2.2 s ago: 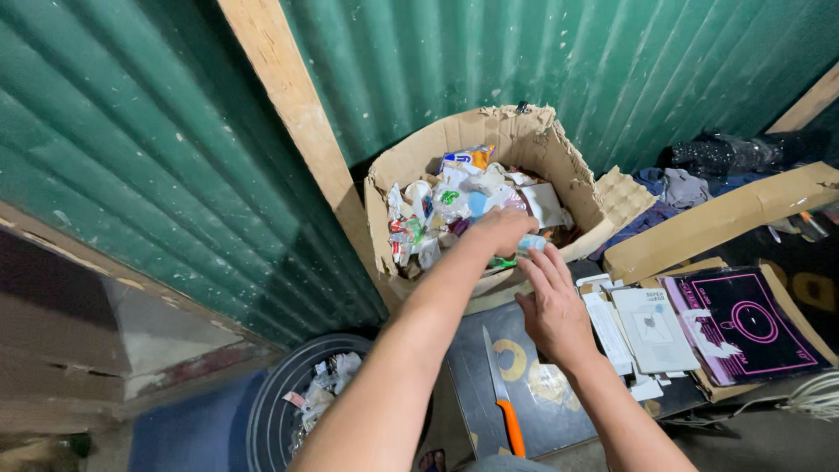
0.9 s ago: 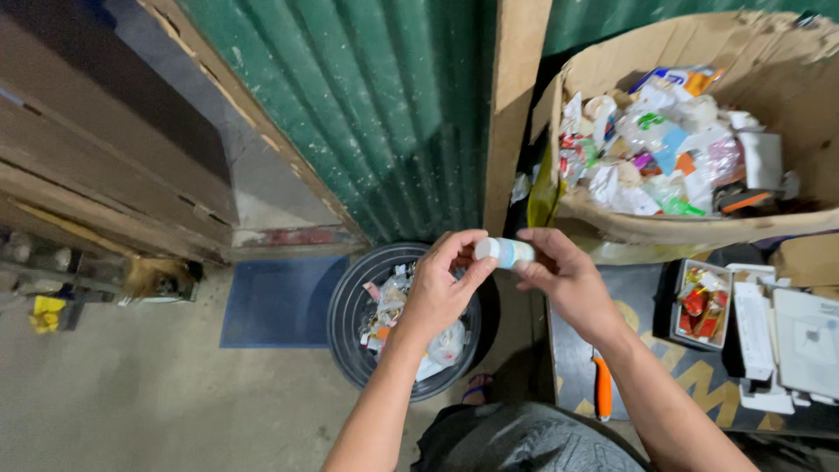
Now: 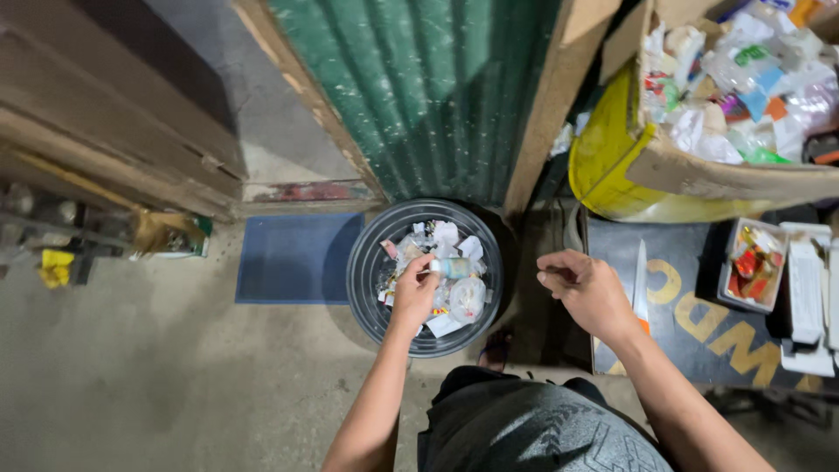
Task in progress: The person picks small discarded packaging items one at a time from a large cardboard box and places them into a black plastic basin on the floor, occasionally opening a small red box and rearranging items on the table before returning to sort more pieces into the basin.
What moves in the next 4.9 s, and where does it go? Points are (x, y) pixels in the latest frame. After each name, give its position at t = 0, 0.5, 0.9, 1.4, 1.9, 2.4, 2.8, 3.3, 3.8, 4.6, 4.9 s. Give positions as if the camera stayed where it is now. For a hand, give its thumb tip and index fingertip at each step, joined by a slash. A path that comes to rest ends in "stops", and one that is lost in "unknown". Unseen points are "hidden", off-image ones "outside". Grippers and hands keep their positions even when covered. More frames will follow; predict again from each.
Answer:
small white bottle with light blue label: (454, 267) (423, 318) (330, 415) outside outside outside outside outside outside outside outside
left hand: (437, 274)/(435, 258) (415, 335)/(400, 312) (329, 438)/(308, 420) outside outside outside outside outside outside outside outside
right hand: (542, 278)/(543, 266) (477, 333)/(473, 326) (410, 373)/(405, 366) (196, 469)/(197, 465) outside outside outside outside outside outside outside

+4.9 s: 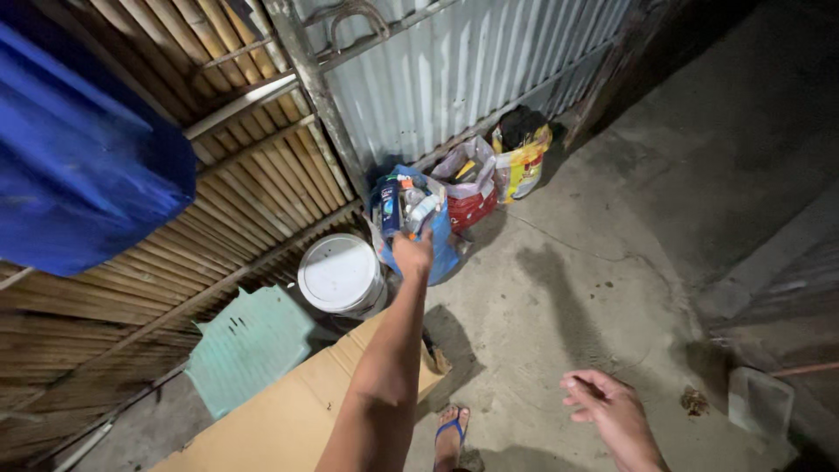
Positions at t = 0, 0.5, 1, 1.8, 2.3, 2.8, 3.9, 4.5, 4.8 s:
left hand: (430, 231)/(406, 236) (524, 383)/(514, 379) outside unknown
right hand: (577, 380)/(570, 384) outside outside unknown

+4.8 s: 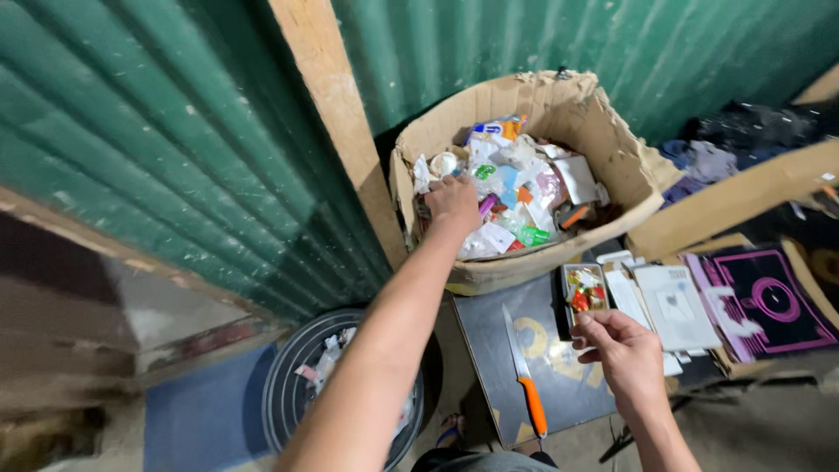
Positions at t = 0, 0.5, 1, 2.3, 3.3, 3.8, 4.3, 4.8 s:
green and white packet bunched with a pen-like stick: hidden (449, 163) (340, 259) hidden (361, 347) stops
bunch of crumpled white, orange and blue wrappers with brown paper: (496, 138) (496, 138) (496, 138) (496, 138) (500, 157) (464, 104) (379, 113) (369, 135)
left hand: (468, 209)/(455, 180) (454, 169)/(446, 154) (327, 269)/(310, 260) (448, 151)/(442, 136) (504, 201)/(495, 160) (482, 140)/(451, 112) (417, 125)/(404, 114) (395, 129)/(374, 122)
right hand: (587, 316)/(580, 316) (577, 266)/(571, 275) (543, 254)/(537, 260) (567, 299)/(562, 298) (567, 289)/(559, 291) (562, 266)/(556, 268) (512, 265)/(508, 269) (549, 216)/(544, 218)

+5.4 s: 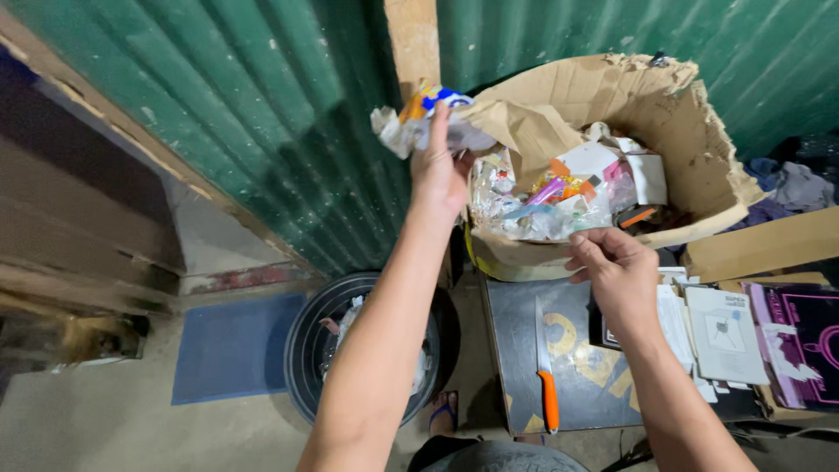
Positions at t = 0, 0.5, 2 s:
bunch of crumpled white, orange and blue wrappers with brown paper: (430, 121) (308, 316) (346, 382)
left hand: (442, 111)/(442, 112) (328, 297)/(324, 305) (370, 398)/(371, 394)
right hand: (579, 239)/(572, 239) (548, 257)/(543, 258) (467, 327)/(466, 328)

